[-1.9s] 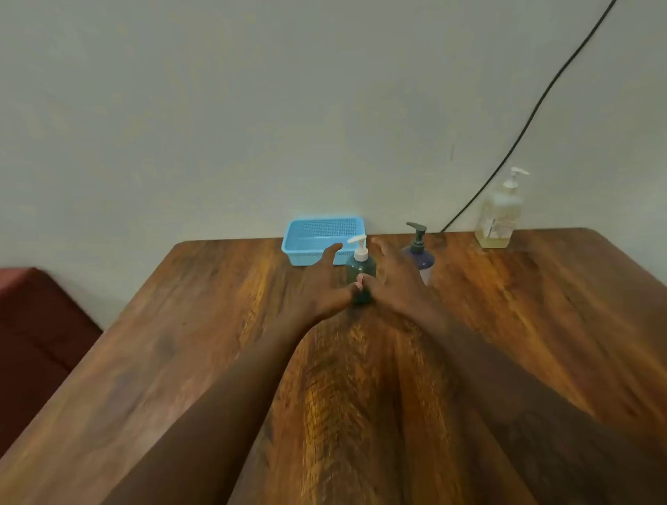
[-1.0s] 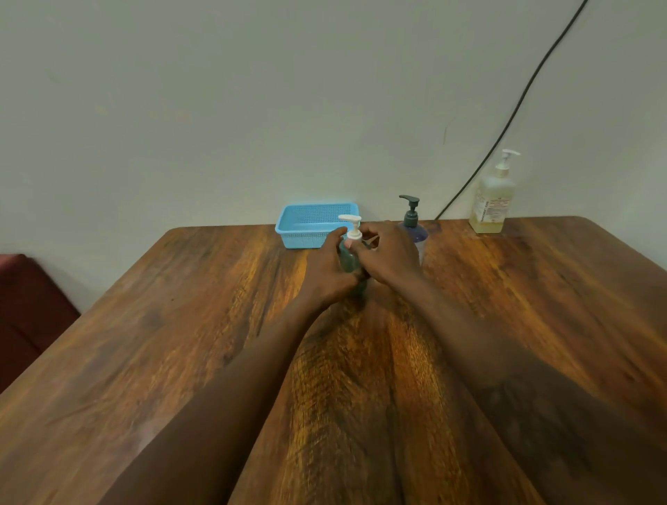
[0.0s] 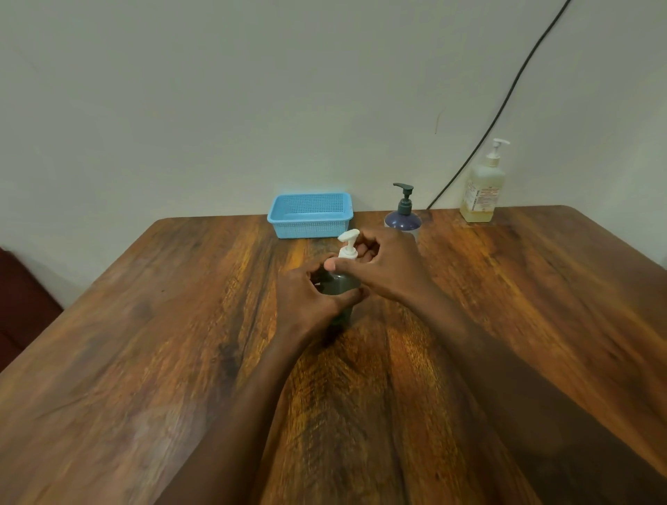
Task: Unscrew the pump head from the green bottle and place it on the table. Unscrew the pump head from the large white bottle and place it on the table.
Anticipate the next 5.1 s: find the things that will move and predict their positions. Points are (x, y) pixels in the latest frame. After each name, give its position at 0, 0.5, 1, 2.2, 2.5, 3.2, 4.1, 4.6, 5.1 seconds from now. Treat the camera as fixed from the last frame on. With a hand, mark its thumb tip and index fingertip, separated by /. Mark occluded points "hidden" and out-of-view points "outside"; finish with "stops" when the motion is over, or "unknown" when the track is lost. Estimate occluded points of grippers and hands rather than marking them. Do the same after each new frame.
green bottle: (339, 291) (330, 290) (326, 300) (309, 308) (282, 308) (306, 300) stops
small white pump head: (348, 247) (343, 244) (327, 259) (329, 225) (376, 209) (363, 300) (356, 290) stops
left hand: (363, 288)/(339, 253) (357, 286)/(332, 254) (346, 298)/(321, 260) (325, 311)/(299, 270) (304, 308)/(270, 268) (326, 305)/(291, 266) (351, 296)/(298, 234) (453, 242)/(425, 192) (504, 203)/(471, 174)
right hand: (332, 258)/(347, 243) (321, 255)/(340, 246) (330, 266)/(324, 223) (315, 231)/(325, 196) (367, 210)/(379, 188) (357, 301)/(365, 296) (345, 285)/(369, 255) (431, 235)/(456, 213) (485, 203)/(511, 192)

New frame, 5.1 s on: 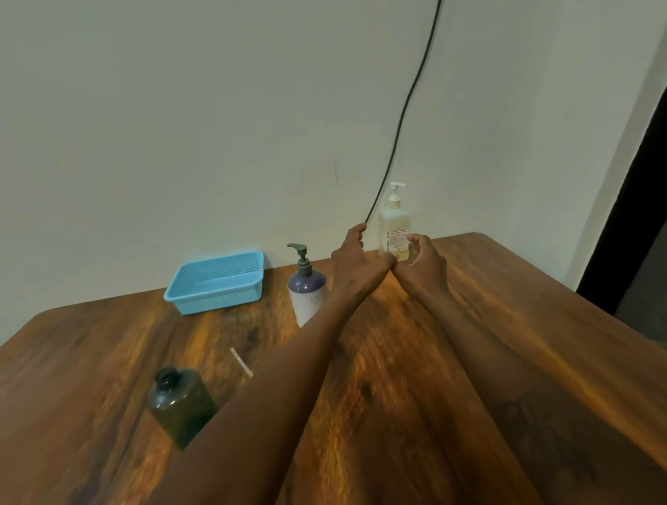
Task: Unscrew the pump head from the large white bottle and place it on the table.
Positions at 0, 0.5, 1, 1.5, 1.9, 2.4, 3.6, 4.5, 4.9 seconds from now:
large white bottle: (395, 233) (395, 233) (395, 239) (392, 268) (342, 290) (188, 324) (170, 368) (171, 379) (175, 375)
long white pump head with cream collar: (395, 196) (395, 196) (394, 201) (387, 210) (322, 211) (130, 219) (94, 262) (120, 274) (123, 277)
left hand: (397, 253)/(364, 225) (400, 242)/(371, 221) (398, 242)/(368, 225) (406, 249)/(374, 237) (349, 262)/(317, 243) (165, 296)/(153, 264) (97, 340)/(143, 321) (117, 357)/(146, 328) (134, 347)/(146, 324)
right hand: (384, 252)/(409, 236) (387, 236)/(410, 223) (383, 243)/(403, 233) (373, 278)/(403, 258) (300, 320)/(347, 268) (156, 309)/(182, 260) (64, 290)/(75, 290) (107, 298)/(110, 271) (89, 309)/(108, 266)

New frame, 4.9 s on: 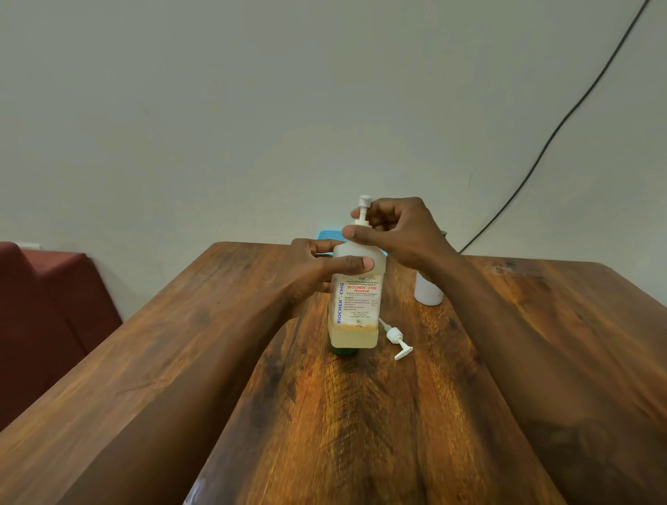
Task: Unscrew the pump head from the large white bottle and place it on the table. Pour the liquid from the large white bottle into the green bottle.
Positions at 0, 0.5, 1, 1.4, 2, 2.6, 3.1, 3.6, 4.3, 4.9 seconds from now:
green bottle: (342, 351) (342, 351) (342, 351) (342, 351) (342, 351) (342, 351) (342, 351) (342, 351) (346, 320) (335, 322)
large white bottle: (356, 294) (355, 301) (356, 311) (355, 320) (370, 320) (382, 329) (386, 342) (386, 346) (382, 345) (386, 300)
long white pump head with cream collar: (363, 216) (370, 220) (406, 201) (441, 215) (436, 235) (430, 311) (423, 322) stops
left hand: (362, 260)/(357, 252) (359, 271)/(356, 257) (365, 288)/(360, 267) (374, 306)/(359, 279) (391, 303)/(370, 274) (400, 314)/(375, 283) (400, 332)/(378, 298) (389, 345)/(371, 302) (356, 328)/(339, 290) (352, 329)/(325, 286)
right hand: (352, 228)/(355, 207) (359, 235)/(365, 192) (407, 189)/(430, 168) (443, 198)/(454, 190) (437, 241)/(444, 234) (421, 319)/(433, 310) (415, 324)/(429, 309) (389, 339)/(386, 294) (364, 355)/(386, 302) (366, 320)/(392, 272)

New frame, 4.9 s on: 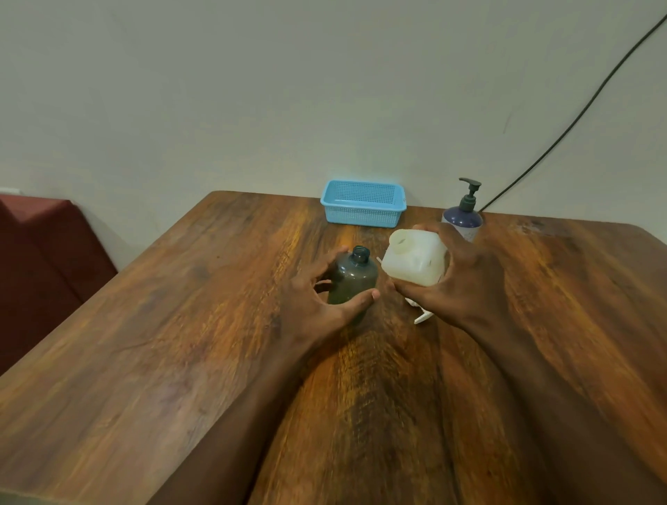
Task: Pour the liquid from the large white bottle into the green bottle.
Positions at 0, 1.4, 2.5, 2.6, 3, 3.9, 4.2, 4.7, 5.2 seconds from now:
green bottle: (353, 282) (385, 254) (386, 257) (387, 257) (392, 260) stops
large white bottle: (416, 259) (430, 221) stops
left hand: (376, 291)/(343, 241) (403, 268)/(366, 216) (403, 271)/(368, 219) (404, 272)/(368, 220) (407, 275)/(372, 223) stops
right hand: (391, 281)/(424, 226) (421, 240)/(437, 185) (421, 241)/(436, 185) (424, 240)/(438, 185) stops

